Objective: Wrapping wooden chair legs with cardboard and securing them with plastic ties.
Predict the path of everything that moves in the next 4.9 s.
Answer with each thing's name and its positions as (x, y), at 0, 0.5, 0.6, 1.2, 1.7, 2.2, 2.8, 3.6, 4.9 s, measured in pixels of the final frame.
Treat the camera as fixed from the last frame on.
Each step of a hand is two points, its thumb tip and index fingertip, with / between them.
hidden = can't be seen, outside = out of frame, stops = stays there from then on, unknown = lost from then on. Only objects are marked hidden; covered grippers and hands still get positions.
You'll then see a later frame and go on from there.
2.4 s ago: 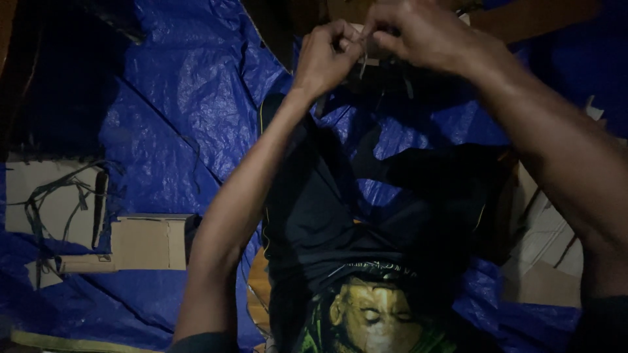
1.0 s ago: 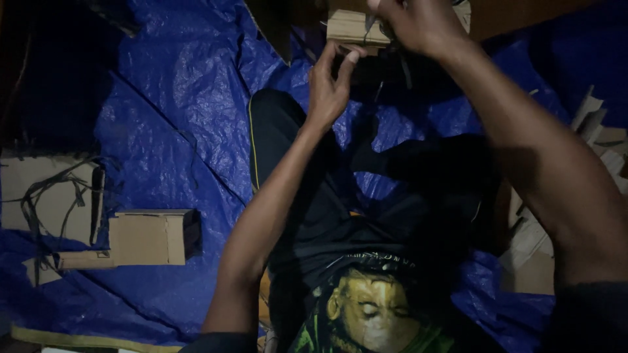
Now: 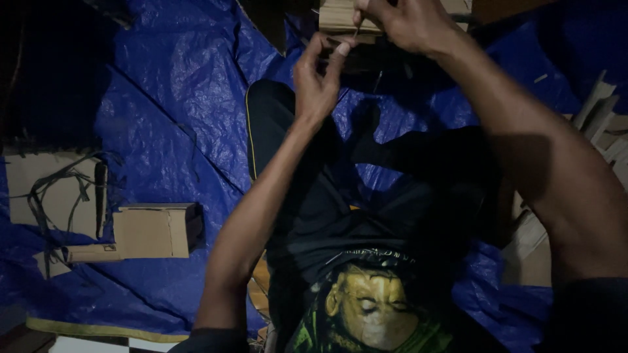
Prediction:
gray plastic tie: (356, 31) (354, 6) (361, 5) (360, 15) (356, 22) (351, 30) (354, 37) (359, 25) (366, 12)
left hand: (343, 43)/(345, 44) outside outside (353, 20)/(353, 22) (352, 28)/(350, 22) (350, 29)/(341, 28) (343, 25)/(346, 18) (348, 48)/(341, 39) (320, 164)/(315, 156)

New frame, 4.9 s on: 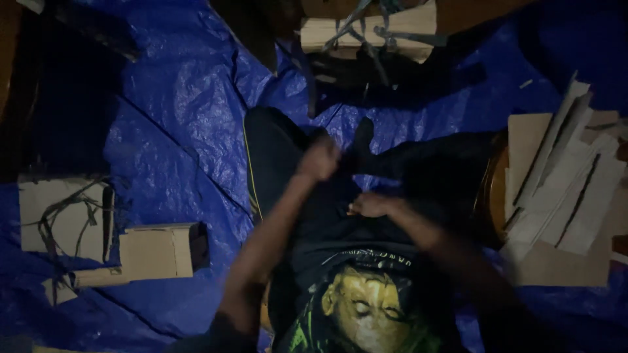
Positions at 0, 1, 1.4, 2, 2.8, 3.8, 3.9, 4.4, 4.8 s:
wooden chair with cardboard wrapping: (353, 15) (353, 15) (353, 15) (353, 15) (353, 15) (348, 15) (345, 14) (333, 16) (322, 12)
left hand: (321, 172)/(317, 166) (322, 112)/(309, 101) (272, 0)/outside (271, 109)/(263, 104) (294, 96)/(285, 87) outside outside outside outside
right hand: (355, 193)/(354, 194) (469, 171)/(492, 168) (401, 157)/(402, 150) (401, 158)/(404, 165) (367, 166)/(368, 155) (539, 58)/(522, 62) (535, 6)/(510, 22) (517, 18)/(517, 15) (490, 44)/(490, 42)

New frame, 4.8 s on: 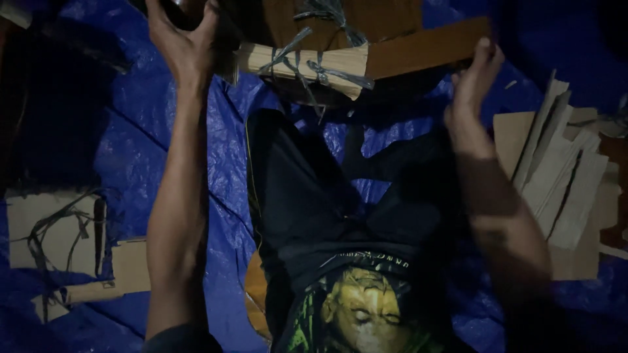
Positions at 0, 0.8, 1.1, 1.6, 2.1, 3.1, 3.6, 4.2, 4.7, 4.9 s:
wooden chair with cardboard wrapping: (304, 22) (314, 33) stops
bundle of plastic ties: (331, 14) (331, 14) (331, 14) (331, 14) (331, 14) (332, 50) (367, 19) (362, 16) (366, 18) (367, 18)
left hand: (210, 6)/outside (318, 143)/(307, 127) (364, 161)/(362, 145) (339, 128)/(346, 98) (355, 124)/(351, 92) (355, 121)/(359, 114) (344, 94)/(344, 87) outside outside outside
right hand: (477, 46)/(478, 43) (518, 154)/(515, 151) (509, 186)/(499, 188) (516, 201)/(505, 202) (516, 139)/(511, 131) (345, 66)/(350, 61) (370, 39)/(379, 24) (377, 36)/(378, 19) stops

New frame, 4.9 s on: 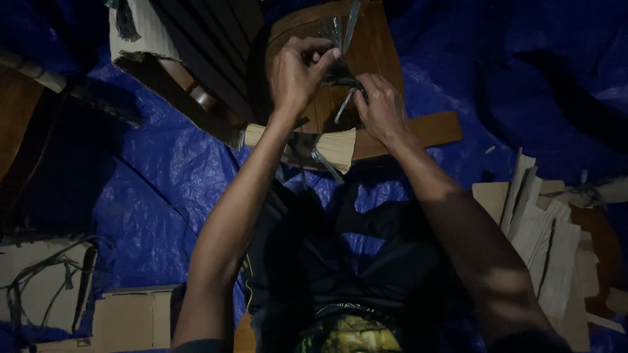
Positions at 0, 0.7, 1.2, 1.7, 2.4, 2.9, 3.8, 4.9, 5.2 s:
bundle of plastic ties: (348, 76) (346, 72) (356, 61) (377, 109) stops
gray plastic tie: hidden (314, 22) (331, 63) (354, 115) (399, 209) (346, 214) (337, 161) (320, 165) (316, 171)
left hand: (335, 51)/(325, 46) (286, 19)/(282, 18) outside (324, 68)/(322, 61) (333, 136)/(343, 114) (331, 124)/(346, 109) (338, 152)/(350, 122) (337, 115)/(324, 114) (335, 114)/(325, 112)
right hand: (356, 91)/(358, 80) (359, 89)/(359, 81) (367, 86)/(372, 69) (364, 128)/(345, 119) (396, 216)/(393, 208) (356, 223)/(352, 222) (342, 168)/(339, 165) (334, 153)/(335, 151) (334, 154)/(336, 152)

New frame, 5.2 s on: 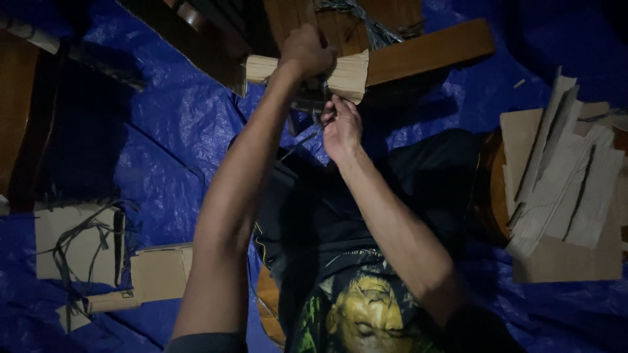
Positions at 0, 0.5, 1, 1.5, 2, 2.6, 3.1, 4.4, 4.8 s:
gray plastic tie: (319, 118) (344, 145) (339, 131) (376, 112) (344, 109) (341, 106) (349, 103) (340, 85) (342, 88)
left hand: (333, 48)/(323, 48) (345, 40)/(321, 63) (347, 43)/(325, 65) (345, 44)/(321, 67) (344, 47)/(327, 55) (343, 33)/(340, 36) (345, 63)/(345, 57) (334, 95)/(334, 95) (333, 96)/(329, 89)
right hand: (336, 96)/(338, 94) (365, 125)/(365, 121) (353, 107)/(356, 105) (378, 116)/(380, 115) (351, 95)/(353, 85) (346, 103)/(347, 101) (351, 120)/(349, 114) (347, 75)/(341, 72) (348, 80)/(355, 79)

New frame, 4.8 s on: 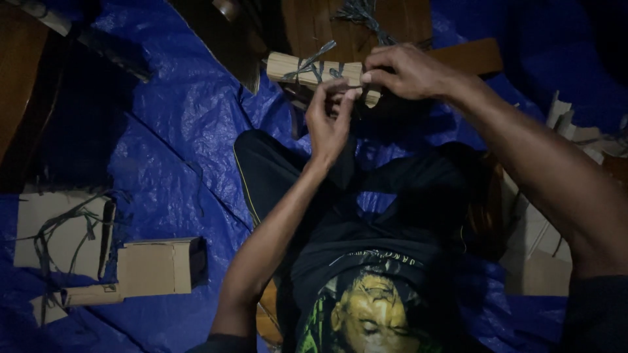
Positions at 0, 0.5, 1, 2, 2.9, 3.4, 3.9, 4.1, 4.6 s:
gray plastic tie: (360, 85) (367, 89) (366, 85) (371, 77) (363, 82) (364, 84) (357, 93) stops
left hand: (352, 91)/(349, 84) (362, 88)/(363, 86) (360, 88)/(367, 99) (356, 109)/(354, 120) (352, 108)/(353, 118) (349, 107)/(351, 117) (344, 112)/(349, 119) (347, 107)/(348, 114) (347, 99)/(356, 105)
right hand: (366, 78)/(371, 79) (371, 97)/(372, 91) (372, 93)/(370, 92) (377, 41)/(379, 50) (369, 77)/(373, 75) (370, 80)/(370, 78) (362, 86)/(365, 81) (364, 83)/(368, 81) (366, 78)/(368, 77)

